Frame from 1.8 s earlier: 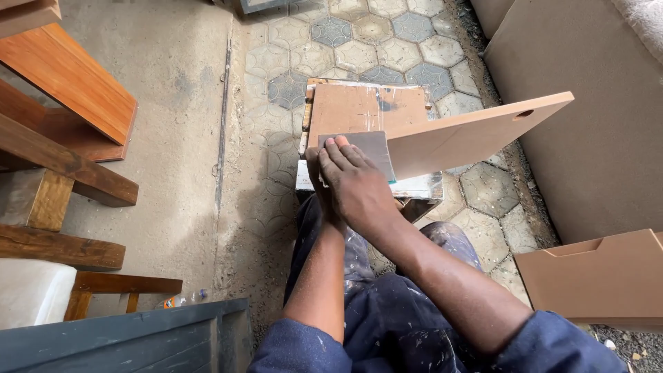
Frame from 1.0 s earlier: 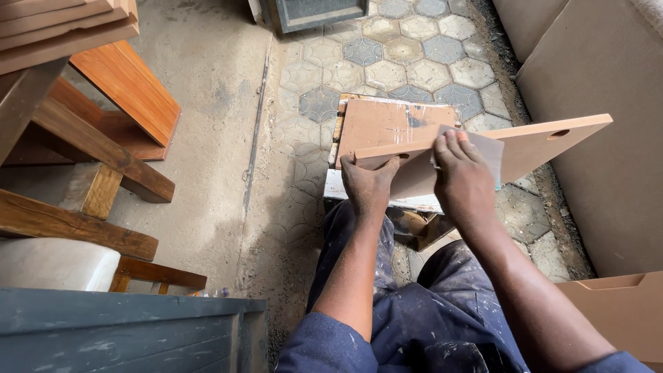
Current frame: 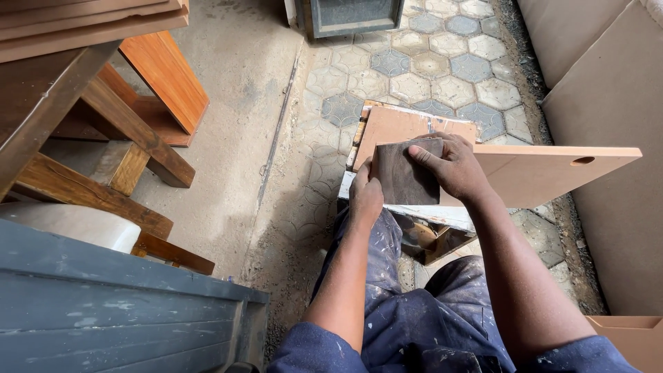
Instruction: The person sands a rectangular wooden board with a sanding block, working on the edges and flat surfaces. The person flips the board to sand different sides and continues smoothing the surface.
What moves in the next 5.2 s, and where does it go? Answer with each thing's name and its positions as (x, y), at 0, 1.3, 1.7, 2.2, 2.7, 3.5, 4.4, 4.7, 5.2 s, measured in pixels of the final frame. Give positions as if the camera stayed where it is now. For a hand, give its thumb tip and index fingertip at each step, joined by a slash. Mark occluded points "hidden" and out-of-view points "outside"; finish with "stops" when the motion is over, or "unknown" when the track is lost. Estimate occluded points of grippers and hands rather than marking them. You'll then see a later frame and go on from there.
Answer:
tan rectangular board with two hinge holes: (499, 174) (487, 171) (484, 170) (474, 171) (474, 174) (488, 168) (492, 163) (492, 163) (484, 166)
folded grey sandpaper: (407, 173) (368, 179) (367, 165) (368, 179) (372, 181) (377, 159) (374, 167) (375, 168) (376, 163)
left hand: (373, 176)/(373, 158) (369, 190)/(370, 178) (372, 177)/(370, 163) (373, 188)/(372, 175) (377, 186)/(374, 174) (382, 167)/(379, 147) (377, 177)/(367, 159) (374, 184)/(373, 169) (381, 172)/(378, 158)
right hand: (406, 147)/(410, 150) (393, 163)/(403, 145) (392, 161)/(401, 144) (392, 170)/(393, 146) (392, 172)/(395, 149) (391, 168)/(391, 150) (388, 161)/(389, 152) (394, 159)/(395, 156) (391, 165)/(397, 160)

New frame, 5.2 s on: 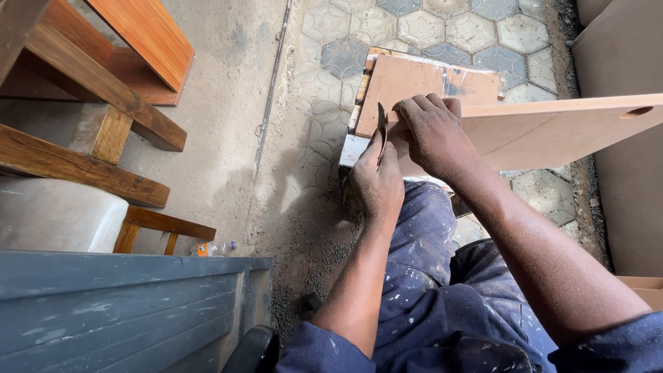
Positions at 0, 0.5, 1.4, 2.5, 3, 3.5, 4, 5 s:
tan rectangular board with two hinge holes: (513, 135) (514, 130) (505, 131) (511, 133) (502, 134) (486, 138) (471, 138) (492, 138)
folded grey sandpaper: (381, 131) (371, 160) (371, 149) (363, 143) (365, 145) (359, 166) (363, 151) (369, 143)
left hand: (387, 142)/(383, 124) (375, 172)/(374, 159) (377, 164)/(377, 153) (375, 153)/(367, 133) (366, 162)/(366, 147) (367, 180)/(364, 170) (378, 165)/(376, 151) (367, 170)/(371, 141)
right hand: (399, 133)/(407, 127) (397, 130)/(403, 123) (394, 131)/(399, 120) (382, 131)/(385, 123) (387, 130)/(389, 117) (384, 136)/(388, 117) (398, 130)/(387, 110) (388, 142)/(393, 117)

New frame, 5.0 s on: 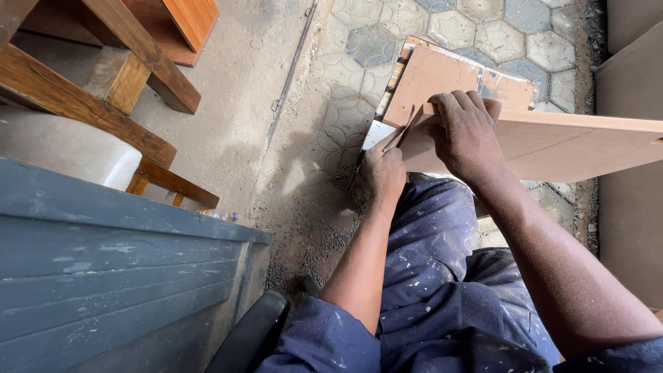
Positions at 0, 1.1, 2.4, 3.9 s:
tan rectangular board with two hinge holes: (534, 143) (576, 141) (543, 130) (490, 132)
folded grey sandpaper: (402, 132) (485, 99) (594, 128) (479, 144)
left hand: (396, 158)/(404, 130) (493, 129)/(513, 100) (537, 101)/(534, 95) (446, 119)/(446, 101)
right hand: (424, 132)/(434, 107) (505, 133)/(525, 93) (587, 159)/(606, 138) (460, 165)/(462, 141)

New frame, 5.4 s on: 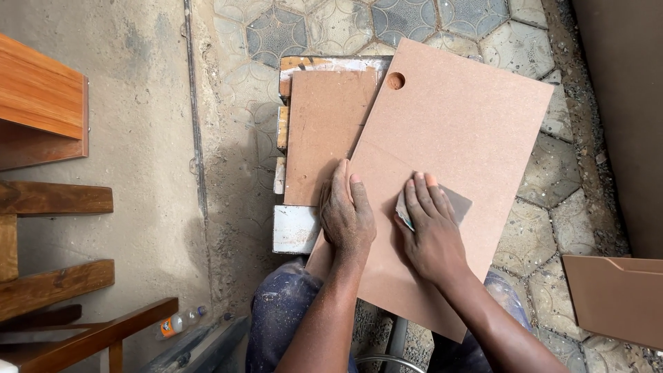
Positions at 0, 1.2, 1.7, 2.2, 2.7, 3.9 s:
tan rectangular board with two hinge holes: (433, 181) (434, 184) (437, 181) (427, 187) (429, 197) (539, 319)
folded grey sandpaper: (435, 205) (386, 159) (428, 195) (486, 211) (490, 228) outside
left hand: (352, 177)/(343, 161) (339, 181)/(335, 163) (344, 182)/(343, 165) (369, 186)/(351, 159) (485, 295)/(452, 253) outside/(471, 339)
right hand: (393, 218)/(406, 183) (344, 177)/(359, 134) (378, 213)/(403, 167) (433, 217)/(471, 177) (441, 242)/(451, 202) outside

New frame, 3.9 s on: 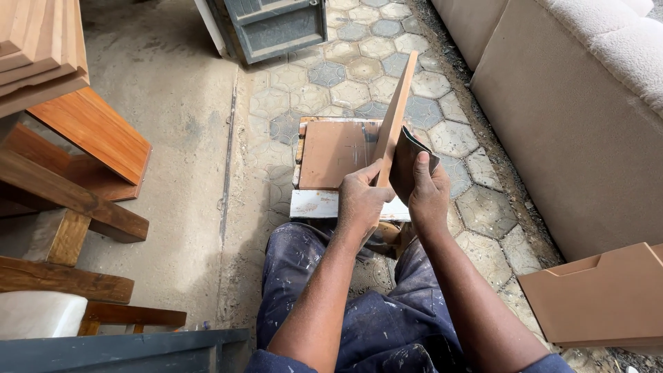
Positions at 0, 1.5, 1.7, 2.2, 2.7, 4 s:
tan rectangular board with two hinge holes: (394, 119) (399, 181) (407, 171) (400, 143) (359, 162) (404, 174)
folded grey sandpaper: (411, 164) (437, 224) (428, 216) (404, 178) (341, 139) (458, 139)
left hand: (393, 198)/(387, 159) (394, 234)/(394, 205) (420, 286)/(398, 223) (371, 226)/(370, 202) (320, 178)/(320, 141) (420, 183)/(406, 164)
right hand: (422, 152)/(408, 158) (426, 210)/(446, 186) (424, 201)/(448, 178) (403, 169)/(443, 146) (353, 141)/(344, 120) (464, 133)/(474, 143)

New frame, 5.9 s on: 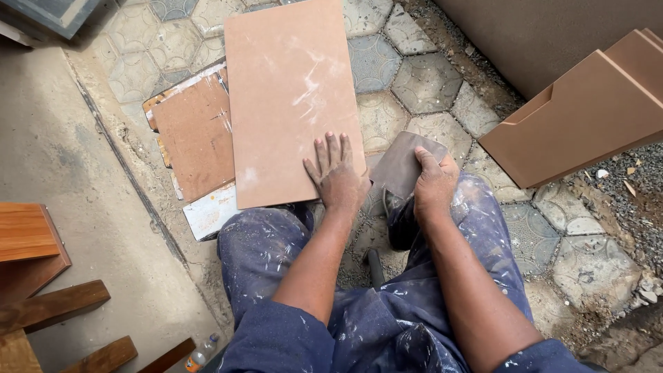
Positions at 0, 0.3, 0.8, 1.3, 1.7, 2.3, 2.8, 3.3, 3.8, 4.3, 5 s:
tan rectangular board with two hinge holes: (294, 104) (300, 88) (301, 96) (291, 99) (295, 96) (287, 102) (291, 103) (291, 104) (296, 101) (294, 98) (291, 99)
folded grey sandpaper: (406, 164) (409, 162) (423, 140) (373, 150) (373, 157) (372, 155) (368, 151) (365, 149) (396, 129) (383, 164) (344, 76)
left hand: (367, 170)/(344, 137) (367, 167)/(343, 127) (371, 150)/(334, 119) (348, 124)/(313, 108) (343, 116)/(308, 95) (345, 116)/(306, 93) (345, 120)/(308, 95) (344, 121)/(307, 95) (368, 174)/(344, 129) (343, 109)/(310, 91) (325, 108)/(309, 93)
right hand: (419, 149)/(420, 152) (425, 147)/(429, 151) (432, 131)/(433, 134) (371, 150)/(370, 146) (368, 134)/(363, 121) (358, 140)/(353, 139) (353, 127)/(351, 135) (359, 117)/(348, 125) (414, 105)/(398, 101) (386, 136)/(373, 145) (326, 65)/(348, 58)

